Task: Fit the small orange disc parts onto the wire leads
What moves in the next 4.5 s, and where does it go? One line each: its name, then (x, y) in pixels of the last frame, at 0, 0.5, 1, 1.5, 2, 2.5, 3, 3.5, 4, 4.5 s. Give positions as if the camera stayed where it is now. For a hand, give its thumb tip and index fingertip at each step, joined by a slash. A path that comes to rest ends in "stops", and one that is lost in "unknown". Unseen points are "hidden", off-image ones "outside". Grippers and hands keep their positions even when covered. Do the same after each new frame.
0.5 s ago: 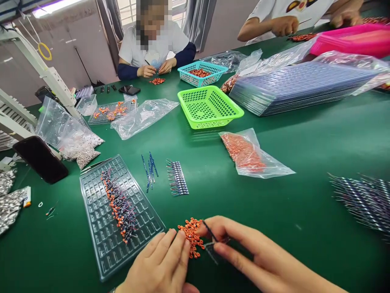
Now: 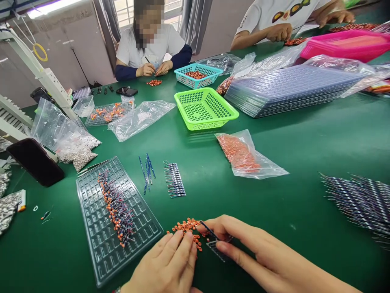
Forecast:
thin dark blue stick tool: (210, 231) (196, 243) (203, 243) (206, 243) (218, 251) (219, 236) (223, 225) (222, 220) (223, 216) (220, 219)
short strip of wire leads: (217, 248) (207, 259) (216, 258) (219, 258) (236, 268) (234, 251) (238, 242) (235, 235) (234, 230) (231, 233)
left hand: outside/(195, 246) (189, 284)/(176, 243) outside/(190, 254) outside/(192, 236) outside/(194, 259) outside/(201, 239) outside/(204, 237) outside/(204, 264) unknown
right hand: (215, 240)/(208, 249) (211, 255)/(184, 237) (219, 255)/(197, 250) (224, 257)/(193, 237) (237, 261)/(225, 262) (234, 245)/(223, 249) (233, 234)/(227, 238) (230, 228)/(220, 229) (231, 223)/(220, 222) (228, 226)/(227, 233)

